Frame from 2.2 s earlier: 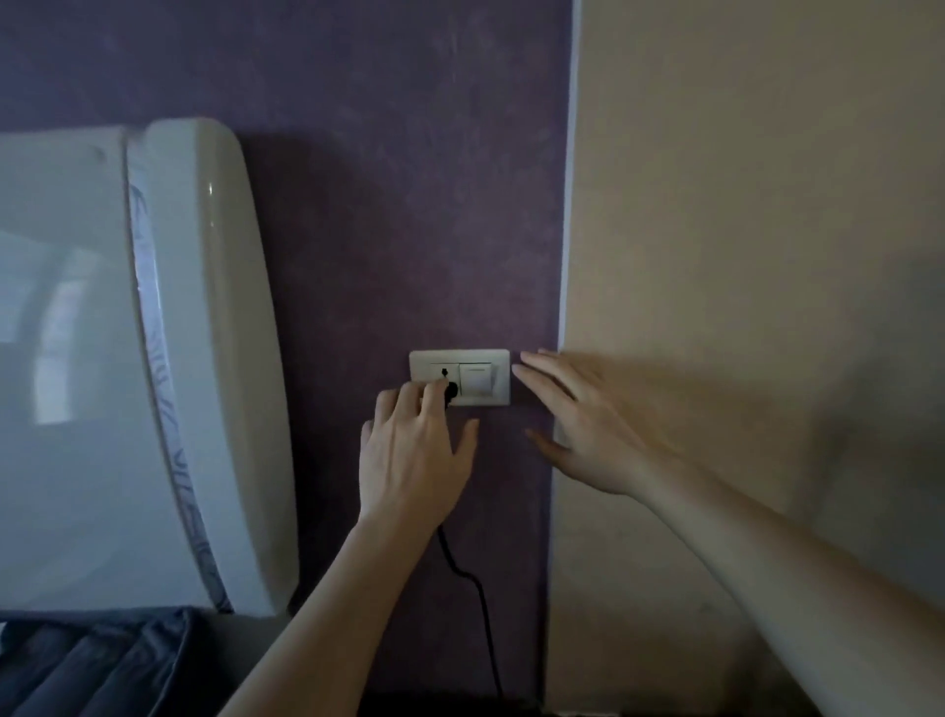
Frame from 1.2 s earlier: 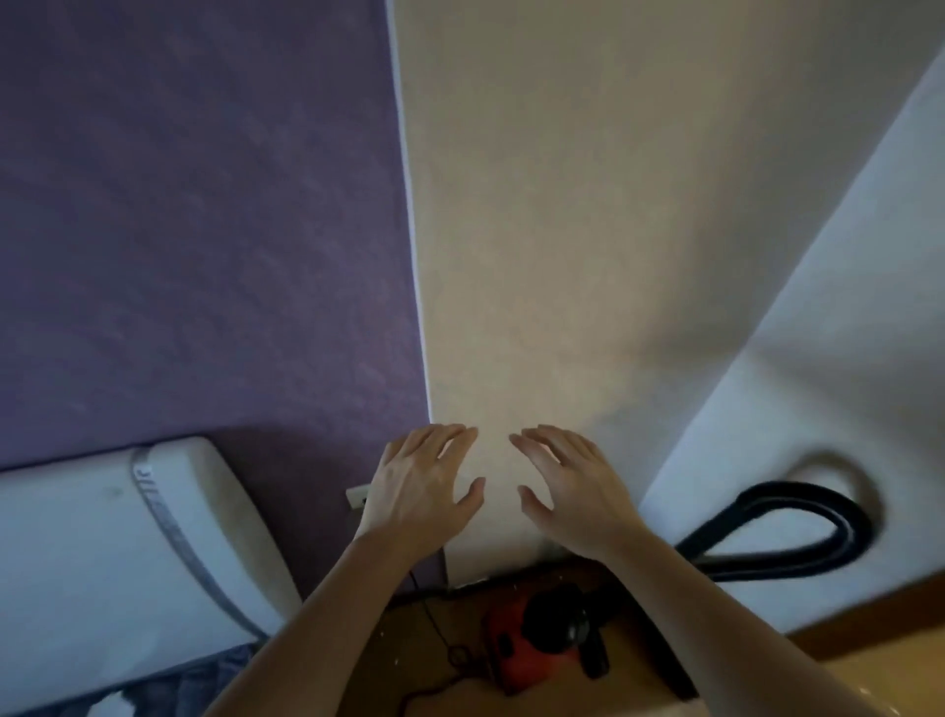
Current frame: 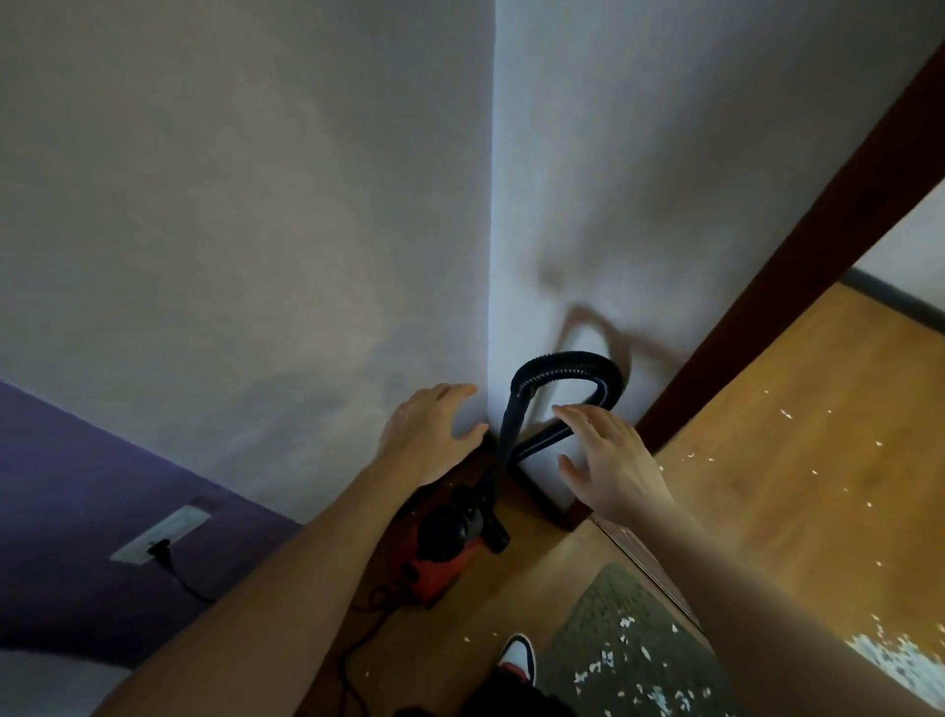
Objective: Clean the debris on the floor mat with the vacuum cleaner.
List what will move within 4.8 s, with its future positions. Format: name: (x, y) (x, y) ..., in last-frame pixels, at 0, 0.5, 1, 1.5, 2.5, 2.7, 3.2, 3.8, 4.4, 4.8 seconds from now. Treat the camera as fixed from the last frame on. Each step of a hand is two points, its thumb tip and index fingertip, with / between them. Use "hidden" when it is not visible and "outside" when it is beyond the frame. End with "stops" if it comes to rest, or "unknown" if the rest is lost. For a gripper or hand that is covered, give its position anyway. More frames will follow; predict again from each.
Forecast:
black vacuum wand with floor nozzle and hose: (509, 432) (509, 432) (520, 448) (541, 463) outside outside outside outside outside outside
left hand: (482, 423)/(472, 383) (522, 416)/(512, 374) (528, 410)/(533, 394) (545, 413)/(546, 397) (586, 688)/(557, 613) outside outside outside outside outside
right hand: (559, 461)/(559, 411) (520, 451)/(534, 415) (498, 434)/(510, 423) (520, 449)/(528, 432) outside/(599, 715) outside outside outside outside outside

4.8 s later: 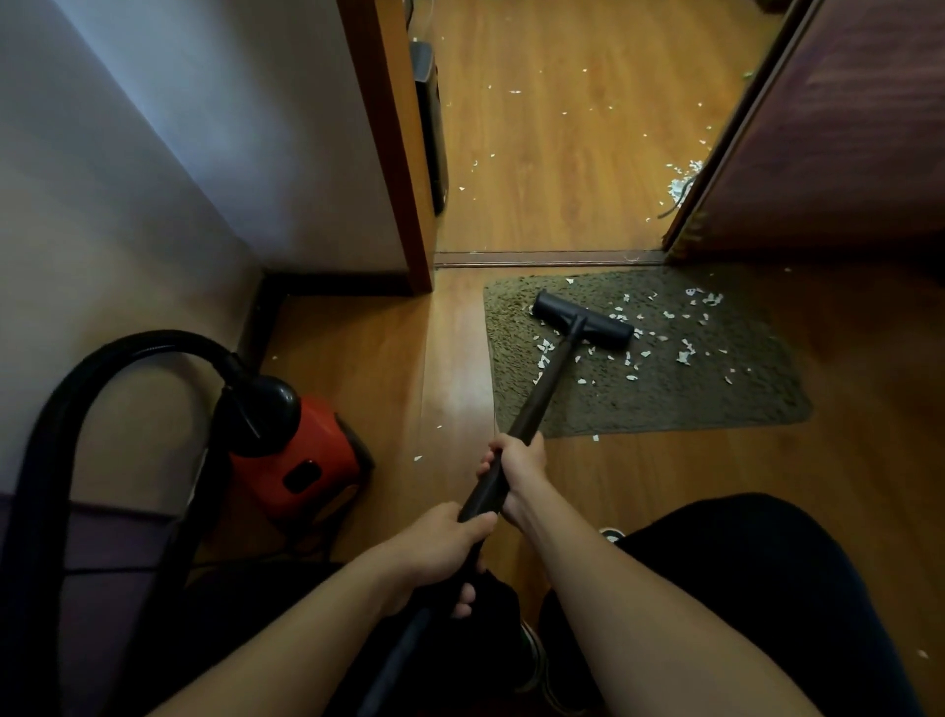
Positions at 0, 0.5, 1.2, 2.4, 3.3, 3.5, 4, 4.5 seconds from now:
black vacuum wand with floor nozzle and hose: (517, 441) (483, 451) (471, 464) (462, 456) (463, 464) (462, 489) (467, 556) (493, 545)
left hand: (497, 512)/(488, 529) (464, 540)/(463, 557) (367, 481)/(344, 459) (357, 501)/(311, 464) (457, 503)/(445, 484) (462, 555)/(450, 569) (448, 661)/(441, 675) (487, 610)/(489, 636)
right hand: (491, 455)/(511, 432) (462, 470)/(473, 449) (444, 483)/(458, 460) (432, 479)/(443, 473) (439, 475)/(450, 467) (435, 495)/(450, 483) (431, 563)/(449, 550) (458, 542)/(472, 542)

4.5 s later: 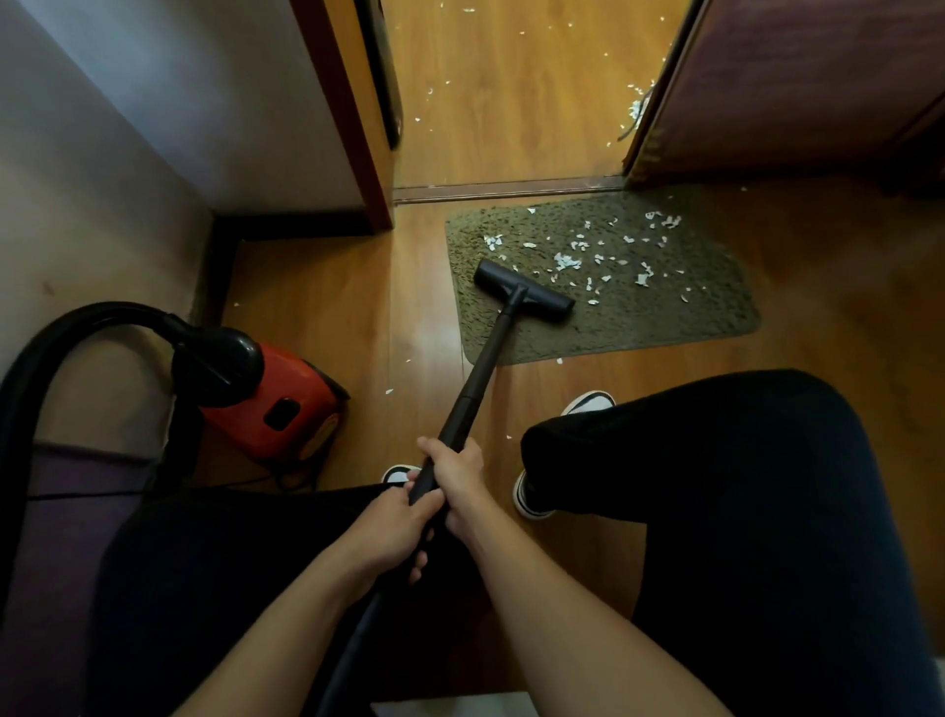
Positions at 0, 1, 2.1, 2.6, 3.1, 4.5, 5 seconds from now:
black vacuum wand with floor nozzle and hose: (450, 441) (439, 444) (487, 364) (466, 381) (441, 414) (461, 330) (447, 361)
left hand: (443, 489)/(445, 509) (407, 536)/(399, 565) (483, 423)/(476, 435) (462, 435)/(459, 449) (431, 479)/(430, 490) (464, 375)/(463, 394) (445, 416)/(442, 432)
right hand: (419, 444)/(435, 446) (408, 450)/(426, 442) (466, 372)/(476, 371) (445, 392)/(452, 390) (417, 425)/(427, 424) (442, 345)/(451, 346) (426, 377)/(436, 379)

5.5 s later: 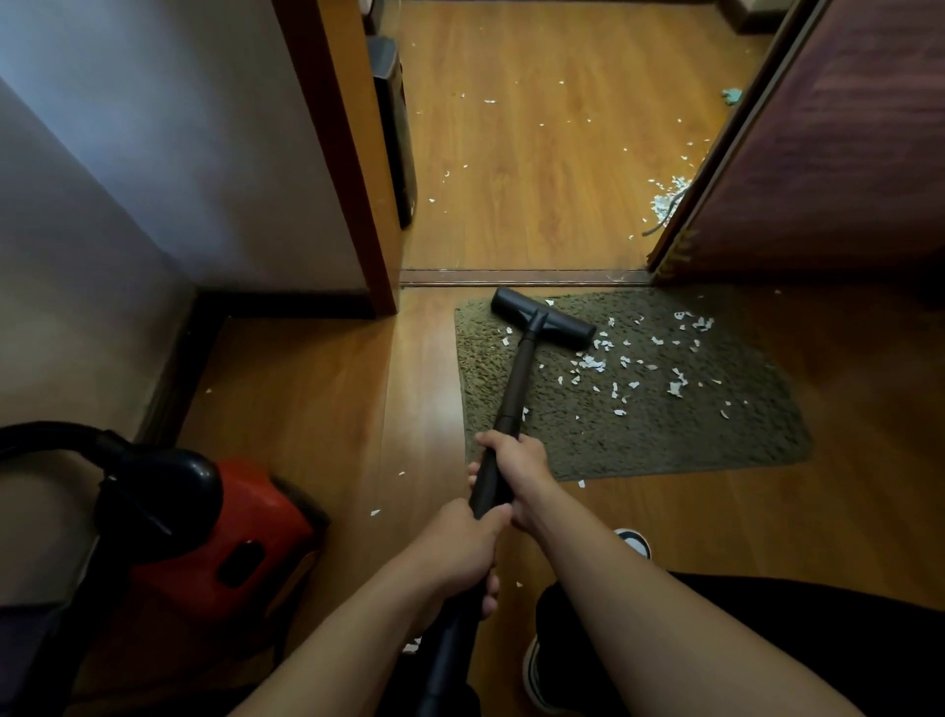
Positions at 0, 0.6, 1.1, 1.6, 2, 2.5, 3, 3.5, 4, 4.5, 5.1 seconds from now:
black vacuum wand with floor nozzle and hose: (503, 436) (539, 394) (517, 441) (502, 540) (533, 501) (597, 503) (515, 580) (557, 616) (571, 587) (456, 652) (463, 608)
left hand: (508, 505)/(501, 534) (550, 445)/(546, 468) (520, 515)/(510, 536) (494, 656)/(483, 672) (525, 597)/(519, 617) (599, 598)/(589, 614) outside outside outside outside outside
right hand: (476, 444)/(487, 448) (509, 398)/(517, 404) (487, 449)/(497, 451) (468, 545)/(477, 541) (498, 506)/(509, 510) (558, 505)/(569, 511) (477, 578)/(485, 581) (512, 608)/(519, 609) (527, 581)/(532, 579) (412, 643)/(430, 637) (427, 602)/(436, 604)

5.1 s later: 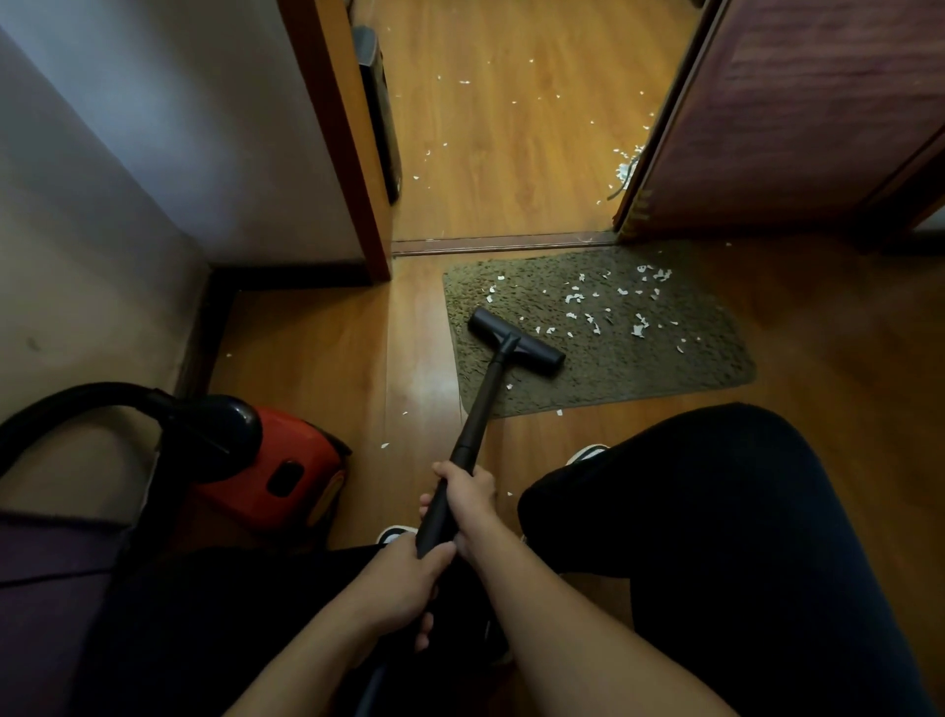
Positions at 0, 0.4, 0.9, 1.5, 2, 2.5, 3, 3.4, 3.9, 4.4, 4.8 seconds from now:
black vacuum wand with floor nozzle and hose: (461, 463) (466, 461) (423, 539) (478, 479) (503, 457) (447, 497) (477, 424) (495, 406) (459, 443) (480, 397) (481, 410)
left hand: (454, 539)/(453, 553) (457, 538)/(455, 550) (394, 647)/(384, 664) (464, 563)/(460, 578) (497, 527)/(488, 541) (435, 588)/(427, 601) (473, 488)/(468, 502) (497, 463)/(491, 480) (457, 513)/(453, 529) (482, 453)/(478, 467) (484, 471)/(480, 485)
right hand: (434, 471)/(441, 473) (437, 470)/(445, 473) (394, 543)/(402, 542) (448, 487)/(454, 492) (475, 464)/(481, 466) (419, 503)/(427, 504) (453, 435)/(461, 438) (472, 416)/(479, 419) (435, 454)/(444, 456) (457, 408)/(463, 413) (459, 423)/(466, 427)

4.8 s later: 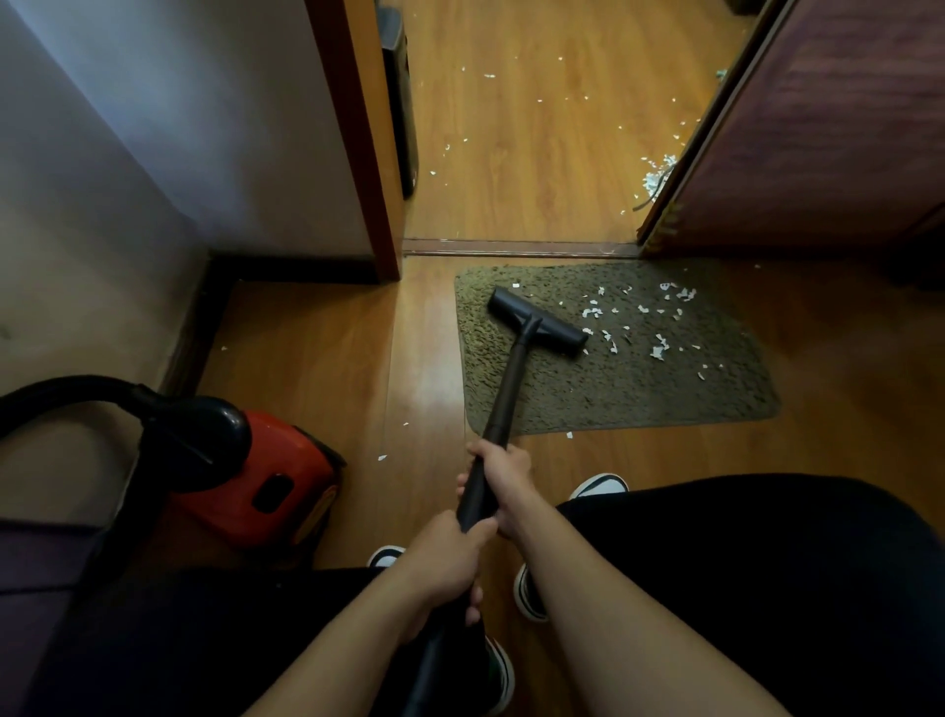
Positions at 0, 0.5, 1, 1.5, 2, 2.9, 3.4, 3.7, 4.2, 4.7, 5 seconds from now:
black vacuum wand with floor nozzle and hose: (493, 441) (461, 497) (476, 397) (495, 362) (460, 430) (480, 372) (476, 377) (449, 424) (490, 463) (537, 429) (522, 452)
left hand: (494, 516)/(488, 531) (453, 593)/(450, 608) (483, 458)/(480, 475) (507, 407)/(505, 426) (461, 501)/(457, 521) (488, 426)/(482, 451) (482, 434)/(476, 457) (446, 497)/(444, 526) (480, 550)/(468, 565) (532, 501)/(521, 521) (513, 532)/(504, 550)
right hand: (467, 451)/(474, 454) (434, 505)/(443, 507) (455, 409)/(461, 412) (472, 371)/(478, 377) (436, 443)/(447, 444) (456, 384)/(461, 389) (452, 391)/(457, 397) (421, 437)/(432, 443) (462, 469)/(470, 472) (503, 436)/(511, 441) (489, 458)/(495, 463)

